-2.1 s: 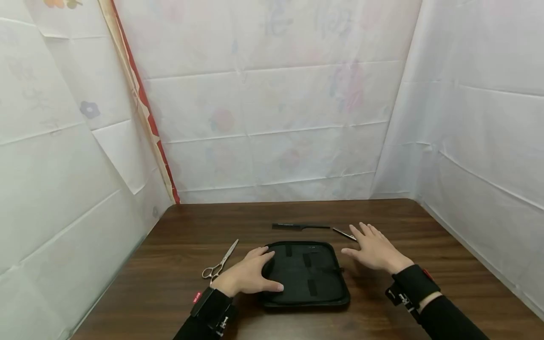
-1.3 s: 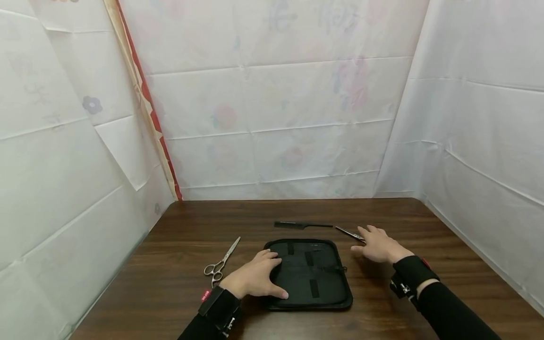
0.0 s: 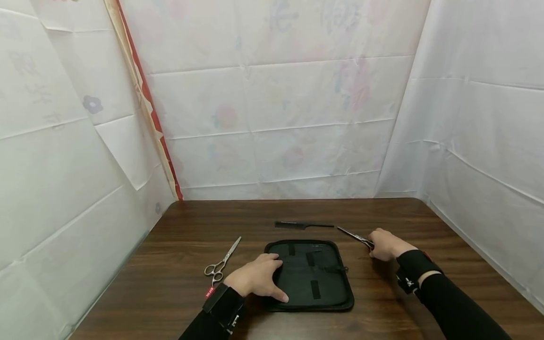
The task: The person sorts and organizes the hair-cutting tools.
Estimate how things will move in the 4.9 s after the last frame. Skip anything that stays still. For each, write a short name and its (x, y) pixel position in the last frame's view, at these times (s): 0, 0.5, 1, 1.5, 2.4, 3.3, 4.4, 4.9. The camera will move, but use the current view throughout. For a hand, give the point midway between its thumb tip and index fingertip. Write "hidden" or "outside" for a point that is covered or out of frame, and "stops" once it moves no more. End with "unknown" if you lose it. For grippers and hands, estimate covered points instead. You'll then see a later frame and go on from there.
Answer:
silver thinning scissors: (361, 239) (363, 239) (366, 243) (367, 244) (358, 239) (344, 236) (332, 237) (325, 237)
right hand: (366, 254) (367, 252) (368, 253) (368, 253) (357, 250) (342, 247) (328, 245) (322, 246)

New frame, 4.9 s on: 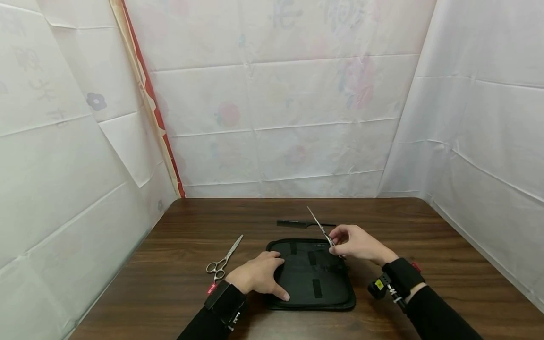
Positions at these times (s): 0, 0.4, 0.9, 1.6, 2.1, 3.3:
silver thinning scissors: (327, 237) (324, 238) (320, 239) (313, 240) (309, 242) (304, 242)
right hand: (324, 246) (322, 248) (317, 249) (311, 251) (308, 256) (303, 256)

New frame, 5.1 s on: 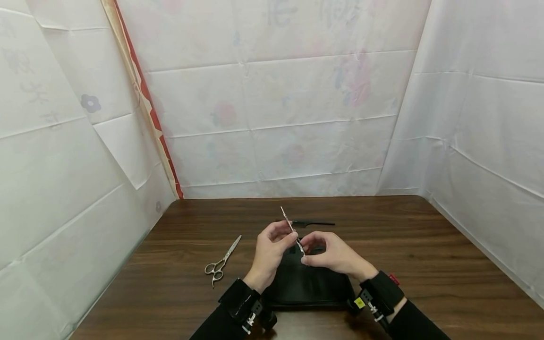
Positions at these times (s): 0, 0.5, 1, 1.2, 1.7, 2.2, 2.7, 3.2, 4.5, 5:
silver thinning scissors: (296, 236) (294, 236) (293, 235) (293, 236) (293, 237) (290, 236) (290, 235) (291, 236) (285, 234) (283, 238)
right hand: (295, 253) (293, 253) (293, 251) (297, 249) (308, 254) (311, 270) (314, 279) stops

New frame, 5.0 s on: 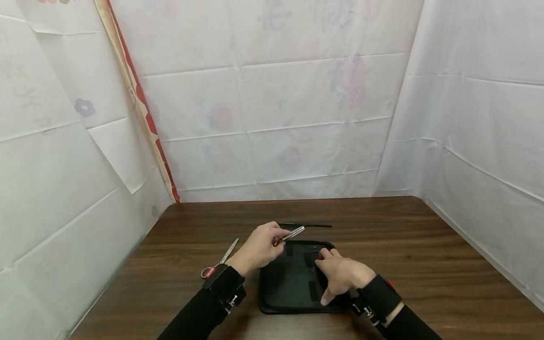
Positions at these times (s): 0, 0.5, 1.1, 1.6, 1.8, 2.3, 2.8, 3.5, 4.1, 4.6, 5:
silver thinning scissors: (280, 241) (278, 243) (273, 242) (272, 245) stops
left hand: (281, 241) (277, 242) (271, 244) (267, 249) (267, 251) stops

